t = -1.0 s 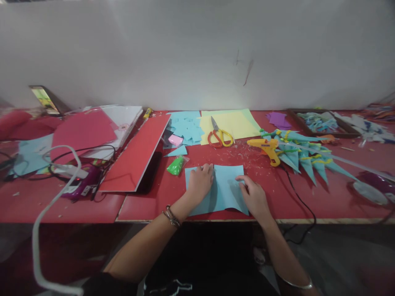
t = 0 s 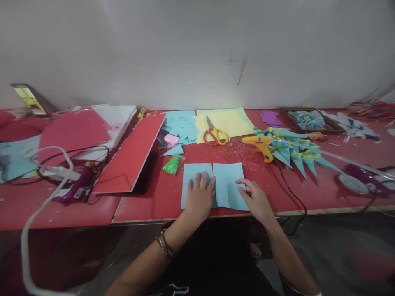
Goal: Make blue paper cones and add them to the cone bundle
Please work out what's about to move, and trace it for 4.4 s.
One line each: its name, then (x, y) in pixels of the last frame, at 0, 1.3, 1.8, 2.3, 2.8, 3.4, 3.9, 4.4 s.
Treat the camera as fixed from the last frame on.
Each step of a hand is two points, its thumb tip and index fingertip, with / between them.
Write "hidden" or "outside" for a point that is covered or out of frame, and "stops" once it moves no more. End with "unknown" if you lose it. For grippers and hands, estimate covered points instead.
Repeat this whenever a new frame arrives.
light blue paper sheet with diagonal fold: (230, 186) (241, 189) (246, 170) (230, 173) (222, 184) (228, 194) (221, 190) (228, 188)
flat light blue paper rectangle: (197, 185) (199, 185) (196, 185) (190, 184) (194, 167) stops
left hand: (212, 191)/(214, 177) (213, 192)/(215, 177) (211, 210)/(212, 182) (185, 203)/(201, 189) (198, 183)/(203, 163) (217, 212)/(217, 182) (216, 206)/(212, 180) (225, 204)/(219, 179)
right hand: (240, 187)/(235, 184) (251, 194)/(246, 193) (256, 180)/(247, 173) (238, 186)/(232, 181) (238, 195)/(229, 195) (242, 201)/(237, 202) (219, 188)/(223, 192) (230, 188)/(232, 191)

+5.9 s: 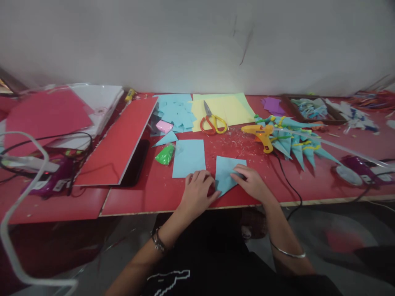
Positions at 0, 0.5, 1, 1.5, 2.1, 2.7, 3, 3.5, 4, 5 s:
left hand: (219, 192)/(213, 187) (221, 194)/(210, 181) (223, 198)/(211, 180) (223, 198)/(215, 177) (223, 199)/(221, 180) (223, 199)/(225, 181) (222, 199)/(225, 183) (221, 201)/(226, 181) (219, 202)/(226, 181) (216, 204)/(223, 177)
right hand: (230, 174)/(234, 180) (221, 174)/(226, 176) (219, 171)/(225, 174) (218, 170)/(224, 174) (218, 169)/(224, 174) (218, 170)/(224, 174) (220, 169)/(224, 173) (230, 174)/(223, 168) (233, 204)/(220, 200) (248, 179)/(245, 171)

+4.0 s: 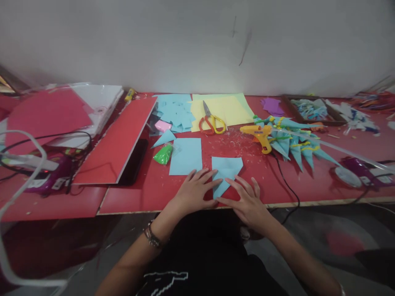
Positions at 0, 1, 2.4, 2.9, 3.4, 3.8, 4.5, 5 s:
light blue paper sheet with diagonal fold: (225, 173) (225, 174) (221, 178) (224, 208) (206, 191) (204, 193) (203, 183) (202, 182)
left hand: (217, 203)/(223, 181) (214, 204)/(221, 178) (200, 182)/(204, 182) (199, 185)/(201, 185) (191, 192)/(203, 189) (183, 200)/(200, 195) (192, 194)/(185, 196) (188, 193)/(182, 194)
right hand: (230, 205)/(217, 200) (246, 180)/(243, 171) (239, 191)/(227, 164) (230, 190)/(219, 184) (229, 189)/(212, 185) (218, 199)/(208, 193) (207, 191)/(211, 193) (206, 186)/(214, 190)

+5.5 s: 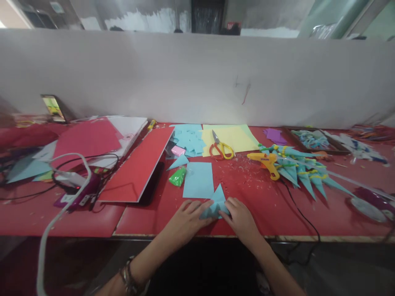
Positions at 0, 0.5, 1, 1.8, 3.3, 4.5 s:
light blue paper sheet with diagonal fold: (215, 205) (212, 207) (212, 205) (212, 207) (209, 193) (215, 182)
left hand: (203, 223)/(218, 219) (185, 228)/(200, 224) (188, 232)/(197, 224) (189, 228)/(196, 223) (213, 172)/(218, 161) (212, 166)/(210, 173)
right hand: (219, 208)/(225, 213) (220, 207)/(223, 211) (206, 237)/(199, 223) (237, 225)/(228, 213) (216, 182)/(212, 187) (222, 166)/(221, 164)

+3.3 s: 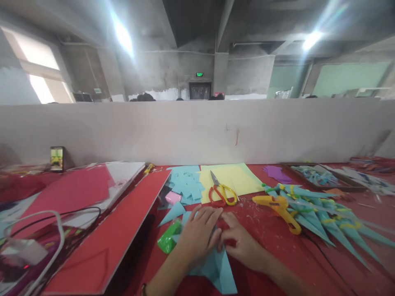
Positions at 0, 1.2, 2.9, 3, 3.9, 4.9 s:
light blue paper sheet with diagonal fold: (215, 265) (222, 244) (213, 240) (213, 239) (209, 223) (191, 205)
small light blue paper strip: hidden (234, 246) (229, 239) (229, 238) (231, 229) (237, 213)
left hand: (218, 228)/(222, 211) (216, 218)/(214, 228) (215, 214)/(209, 229) (214, 213)/(209, 227) (210, 211)/(206, 226) (189, 198)/(187, 211)
right hand: (224, 244)/(219, 254) (227, 219)/(227, 215) (225, 220)/(230, 234) unknown

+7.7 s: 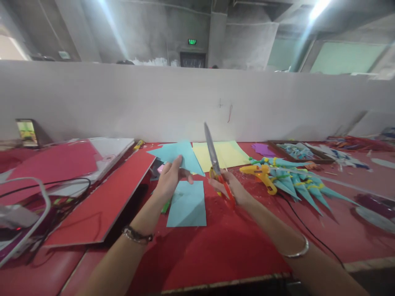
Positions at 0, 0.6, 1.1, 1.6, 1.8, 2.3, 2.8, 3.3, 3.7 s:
light blue paper sheet with diagonal fold: (180, 156) (196, 135) (203, 142) (194, 136) (188, 125) (176, 116) (179, 116) stops
red and yellow scissors: (217, 171) (220, 174) (219, 176) (222, 173) (218, 176) (214, 178) stops
left hand: (181, 154)/(181, 171) (199, 135)/(201, 148) (206, 143)/(204, 148) (211, 146)/(209, 154) (208, 138)/(207, 147) (200, 134)/(199, 138) (199, 137)/(196, 142) (200, 138)/(197, 145) (199, 136)/(198, 146)
right hand: (208, 179)/(215, 181) (213, 177)/(214, 194) (213, 178)/(217, 191) (215, 176)/(218, 191) (213, 179)/(216, 194) (212, 185)/(209, 196) stops

